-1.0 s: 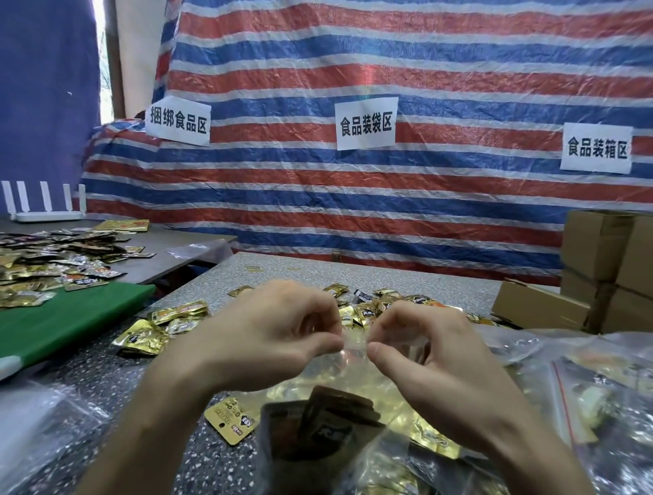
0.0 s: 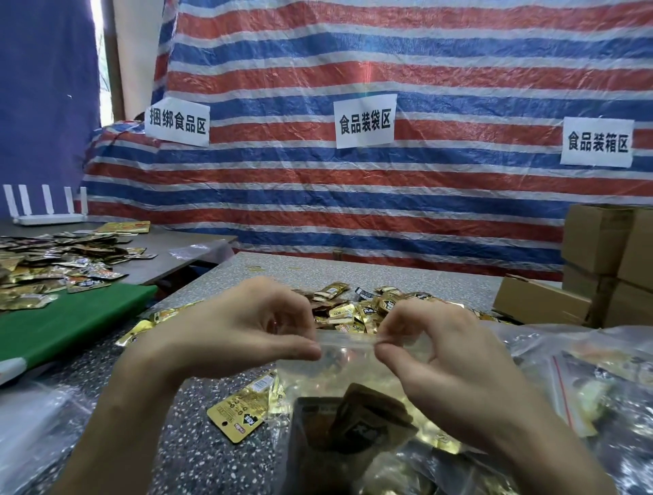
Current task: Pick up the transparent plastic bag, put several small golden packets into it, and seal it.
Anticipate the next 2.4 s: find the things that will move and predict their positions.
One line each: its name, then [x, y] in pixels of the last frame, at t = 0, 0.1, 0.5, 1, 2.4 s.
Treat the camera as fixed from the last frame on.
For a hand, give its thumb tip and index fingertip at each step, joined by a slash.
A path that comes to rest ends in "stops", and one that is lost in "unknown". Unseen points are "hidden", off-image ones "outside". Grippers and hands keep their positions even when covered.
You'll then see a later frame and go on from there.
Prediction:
transparent zip bag containing golden packets: [349, 423] [347, 420] [356, 425] [363, 433] [333, 403]
left hand: [328, 354]/[312, 359] [324, 346]/[306, 353] [343, 350]/[322, 364] [360, 354]/[359, 368] [266, 315]/[269, 327]
right hand: [370, 339]/[378, 343] [366, 343]/[374, 345] [361, 347]/[361, 341] [364, 360]/[351, 341] [392, 360]/[403, 373]

